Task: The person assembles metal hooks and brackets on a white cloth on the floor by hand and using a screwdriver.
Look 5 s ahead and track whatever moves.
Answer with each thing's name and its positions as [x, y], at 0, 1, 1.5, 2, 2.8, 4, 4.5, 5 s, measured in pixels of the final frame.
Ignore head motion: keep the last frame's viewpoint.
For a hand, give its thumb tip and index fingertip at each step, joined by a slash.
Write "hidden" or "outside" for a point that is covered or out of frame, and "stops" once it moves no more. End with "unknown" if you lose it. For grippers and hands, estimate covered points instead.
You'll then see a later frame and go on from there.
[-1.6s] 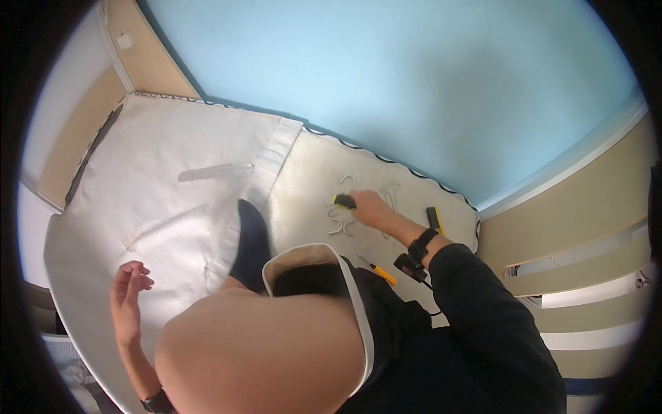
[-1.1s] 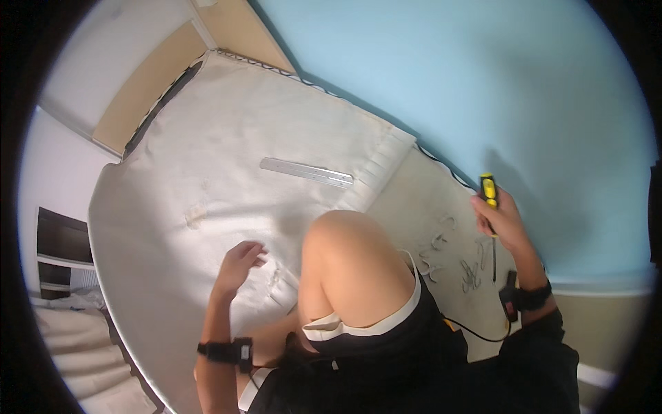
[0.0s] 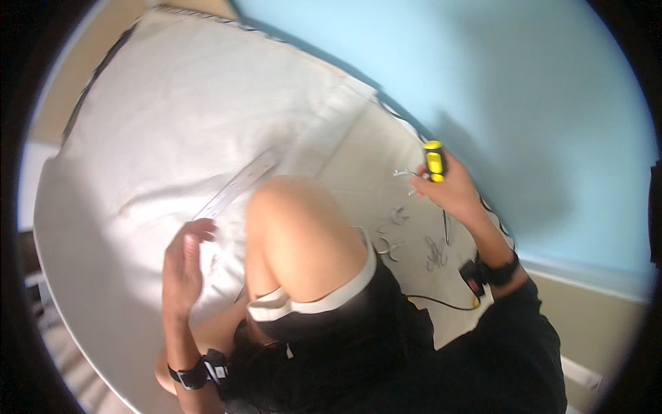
black and yellow screwdriver: [438, 176] [181, 222] [379, 124] hidden hidden hidden hidden hidden
silver metal hook: [407, 175] [121, 295] [125, 296] [138, 296] [171, 284] [163, 294] [172, 287] [173, 279]
left hand: [204, 234]/[213, 224] [123, 303]/[128, 291] [123, 302]/[131, 293] [138, 310]/[145, 304] [160, 292]/[177, 301] [142, 296]/[161, 303] [151, 296]/[166, 297] [163, 300]/[155, 294]
right hand: [415, 181]/[422, 169] [144, 185]/[144, 193] [388, 134]/[381, 113] [341, 174]/[340, 166] [155, 288]/[175, 290] [154, 290]/[161, 286] [159, 298]/[177, 299] [153, 278]/[170, 290]

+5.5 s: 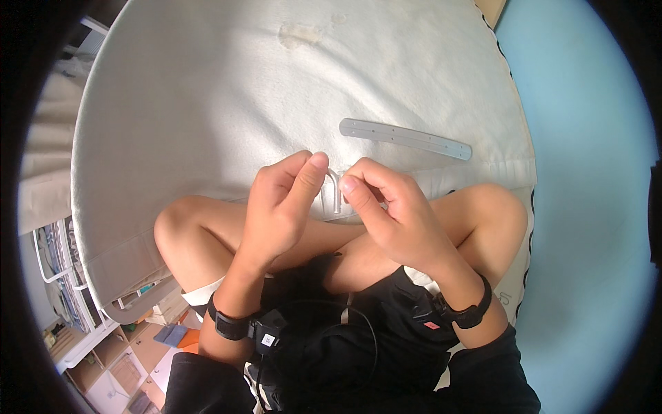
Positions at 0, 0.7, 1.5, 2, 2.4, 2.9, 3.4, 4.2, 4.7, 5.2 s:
silver metal hook: [336, 187] [298, 167] [348, 175] [375, 179] stops
silver metal hook: hidden hidden hidden [494, 261] [512, 267] [460, 279] [412, 233] [337, 166] [347, 167] [341, 168]
left hand: [322, 159]/[317, 191] [290, 138]/[276, 185] [303, 152]/[303, 157] [264, 123]/[265, 134] [281, 126]/[285, 133] [458, 286]/[435, 261] [182, 163]/[176, 121] [310, 137]/[298, 182] [323, 138]/[316, 185] [314, 137]/[307, 182]
right hand: [345, 182]/[352, 198] [363, 156]/[367, 150] [529, 253]/[531, 250] [500, 264]/[502, 261] [509, 271]/[512, 272] [492, 300]/[494, 295] [292, 203]/[300, 221] [361, 178]/[359, 186] [356, 173]/[368, 192] [355, 186]/[359, 190]

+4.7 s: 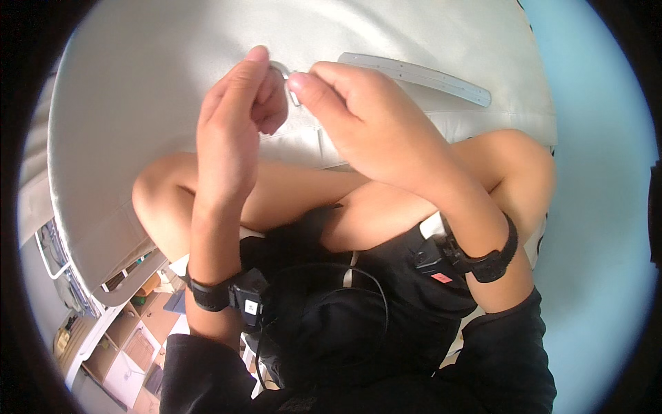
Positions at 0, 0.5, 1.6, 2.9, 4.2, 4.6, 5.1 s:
silver metal hook: [287, 79] [279, 80] [304, 79] [318, 90] [272, 61] [316, 88] [316, 88]
left hand: [254, 49]/[249, 103] [247, 51]/[239, 101] [272, 53]/[265, 102] [292, 59]/[280, 102] [285, 77]/[283, 83] [291, 89]/[288, 71] [292, 88]/[294, 72]
right hand: [292, 82]/[319, 109] [290, 96]/[303, 105] [316, 100]/[327, 107] [324, 79]/[337, 85] [492, 142]/[492, 102] [528, 244]/[532, 241] [507, 254]/[509, 252]

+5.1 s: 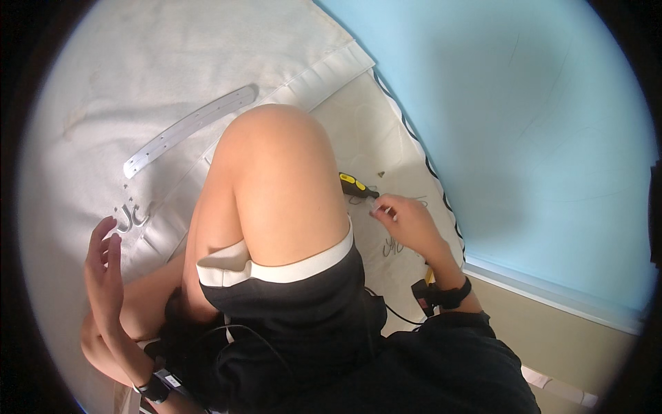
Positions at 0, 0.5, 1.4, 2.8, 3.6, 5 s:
silver metal hook: [372, 204] [102, 289] [90, 285] [91, 282] [82, 276] [51, 261]
left hand: [110, 237]/[108, 221] [98, 265]/[126, 270] [86, 259]/[107, 282] [88, 257]/[107, 277] [79, 254]/[99, 272] [62, 258]/[70, 250]
right hand: [373, 216]/[378, 211] [136, 272]/[143, 256] [96, 265]/[121, 265] [99, 261]/[121, 260] [99, 259]/[117, 256] [92, 214]/[100, 197]

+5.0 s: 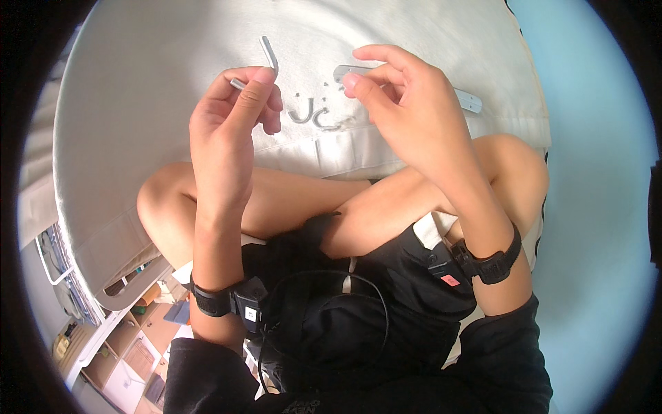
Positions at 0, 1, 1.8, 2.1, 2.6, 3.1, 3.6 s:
silver metal hook: [268, 60] [472, 196] [472, 196] [472, 196] hidden hidden hidden
silver metal hook: hidden [569, 304] hidden hidden [565, 281] [270, 11] [235, 2]
left hand: [263, 75]/[274, 78] [575, 330]/[565, 271] [573, 328]/[566, 293] unknown

